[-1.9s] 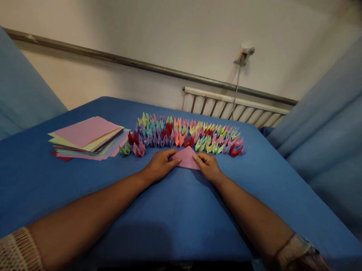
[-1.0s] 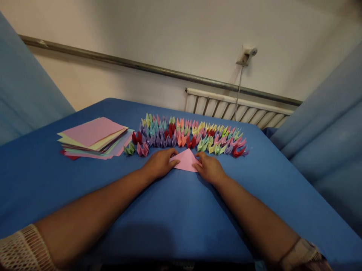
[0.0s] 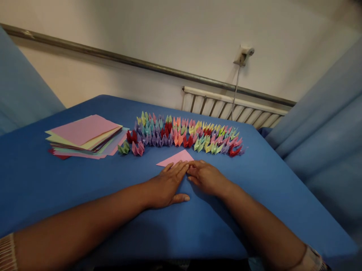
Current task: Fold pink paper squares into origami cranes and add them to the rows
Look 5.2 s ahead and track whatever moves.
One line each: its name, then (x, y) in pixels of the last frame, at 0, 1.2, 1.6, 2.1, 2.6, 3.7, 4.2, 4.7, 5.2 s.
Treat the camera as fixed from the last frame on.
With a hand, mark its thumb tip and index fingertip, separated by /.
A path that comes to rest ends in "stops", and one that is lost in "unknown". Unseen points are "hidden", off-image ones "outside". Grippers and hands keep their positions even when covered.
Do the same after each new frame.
left hand: (189, 200)/(190, 168) (183, 192)/(177, 165) (187, 195)/(183, 162) (189, 194)/(188, 164) (185, 201)/(189, 169) (183, 195)/(185, 164) (187, 196)/(186, 164) (171, 198)/(169, 170) (174, 171)/(174, 157)
right hand: (189, 178)/(183, 172) (178, 185)/(182, 165) (176, 185)/(181, 164) (179, 179)/(187, 160) (179, 180)/(187, 161) (179, 179)/(188, 160) (181, 177)/(190, 160) (199, 167)/(199, 156) (201, 162)/(198, 156)

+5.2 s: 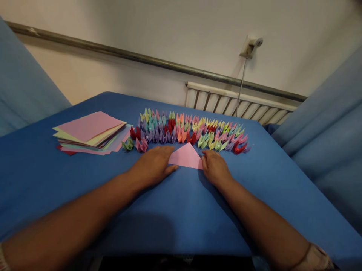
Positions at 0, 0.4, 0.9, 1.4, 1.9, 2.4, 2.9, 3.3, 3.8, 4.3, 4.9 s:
pink paper square: (186, 157) (190, 168) (189, 171) (192, 171) (190, 168) (186, 160) (186, 162) (187, 162) (186, 161) stops
left hand: (177, 168)/(177, 154) (174, 166)/(179, 168) (176, 167)/(177, 168) unknown
right hand: (204, 159)/(201, 153) (199, 154)/(195, 153) (200, 161)/(197, 147) (206, 164)/(199, 150) (207, 177)/(191, 166) (196, 164)/(199, 160) (193, 167)/(200, 163) (194, 169)/(199, 161) (195, 169)/(197, 166) (196, 164)/(200, 154) (192, 166)/(192, 160)

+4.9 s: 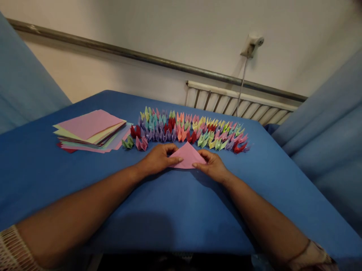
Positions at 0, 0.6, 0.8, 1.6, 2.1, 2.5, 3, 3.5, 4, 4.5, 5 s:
pink paper square: (187, 157) (187, 167) (187, 169) (186, 171) (187, 172) (186, 172) (185, 163) (184, 158) (181, 161) (181, 162) (185, 162)
left hand: (184, 159)/(180, 160) (187, 161)/(181, 167) (188, 163)/(182, 168) (189, 163)/(184, 168) (188, 164)/(186, 169) (188, 162)/(181, 171) (183, 161)/(178, 164) (182, 155)/(176, 160) (181, 160)/(184, 149) (184, 207)/(176, 174) (200, 185)/(194, 155)
right hand: (192, 165)/(192, 158) (191, 164)/(195, 170) (191, 163)/(192, 169) (189, 166)/(190, 172) (189, 167)/(193, 174) (189, 167)/(193, 175) (189, 169)/(191, 167) (205, 158)/(202, 157) (186, 167)/(181, 161) (178, 185)/(178, 164) (179, 186)/(176, 165)

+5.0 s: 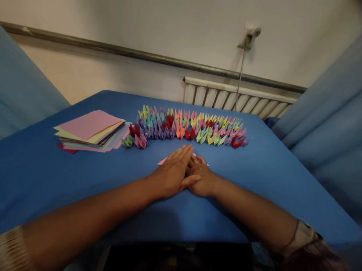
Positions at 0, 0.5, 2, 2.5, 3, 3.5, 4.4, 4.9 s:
pink paper square: (184, 158) (186, 156) (178, 159) (184, 159) (187, 158) (188, 156) (187, 159) (190, 162)
left hand: (198, 180)/(192, 151) (196, 176)/(191, 152) (171, 182)/(163, 155) (194, 178)/(190, 150) (187, 175)/(180, 152) (182, 163)/(183, 143) (178, 147)/(172, 150) (185, 179)/(190, 153)
right hand: (178, 182)/(175, 162) (179, 181)/(179, 158) (173, 161)/(177, 147) (175, 167)/(178, 148) (198, 162)/(201, 149) (206, 159)/(198, 149) (199, 154)/(201, 142) (202, 160)/(202, 145)

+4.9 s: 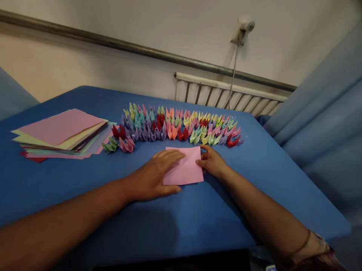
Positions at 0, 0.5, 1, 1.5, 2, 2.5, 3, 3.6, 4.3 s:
pink paper square: (184, 166) (182, 160) (183, 157) (184, 160) (182, 159) (182, 158) stops
left hand: (179, 186)/(184, 156) (169, 172)/(180, 159) (172, 159)/(175, 140) (181, 177)/(189, 167) (174, 160)/(174, 144) (175, 154)/(171, 156) (173, 151)/(170, 157) stops
right hand: (197, 162)/(196, 146) (193, 176)/(187, 150) (197, 160)/(200, 145) (191, 160)/(197, 150) (194, 161)/(194, 155) (192, 156)/(193, 153) (194, 154)/(197, 160) stops

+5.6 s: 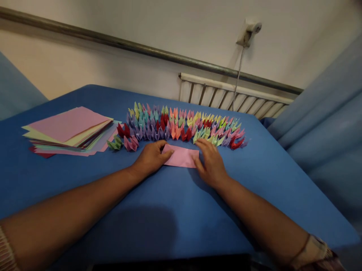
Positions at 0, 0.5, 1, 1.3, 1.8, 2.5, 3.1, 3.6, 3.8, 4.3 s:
pink paper square: (182, 157) (183, 157) (177, 158) (180, 158) (179, 159) (180, 157) (181, 161) (184, 166) stops
left hand: (174, 152)/(169, 155) (183, 169)/(185, 147) (176, 204)/(168, 169) (185, 188)/(181, 154) (184, 193)/(181, 161) (178, 172)/(182, 165) (171, 167)/(181, 162) (175, 168)/(182, 164) (169, 170)/(182, 158) (170, 167)/(174, 167)
right hand: (193, 158)/(192, 146) (175, 186)/(175, 161) (175, 187)/(175, 161) (175, 186)/(175, 161) (196, 172)/(201, 164) (193, 161)/(195, 148) (186, 181)/(179, 175) (196, 166)/(192, 142) (200, 166)/(187, 159) (197, 176)/(189, 161)

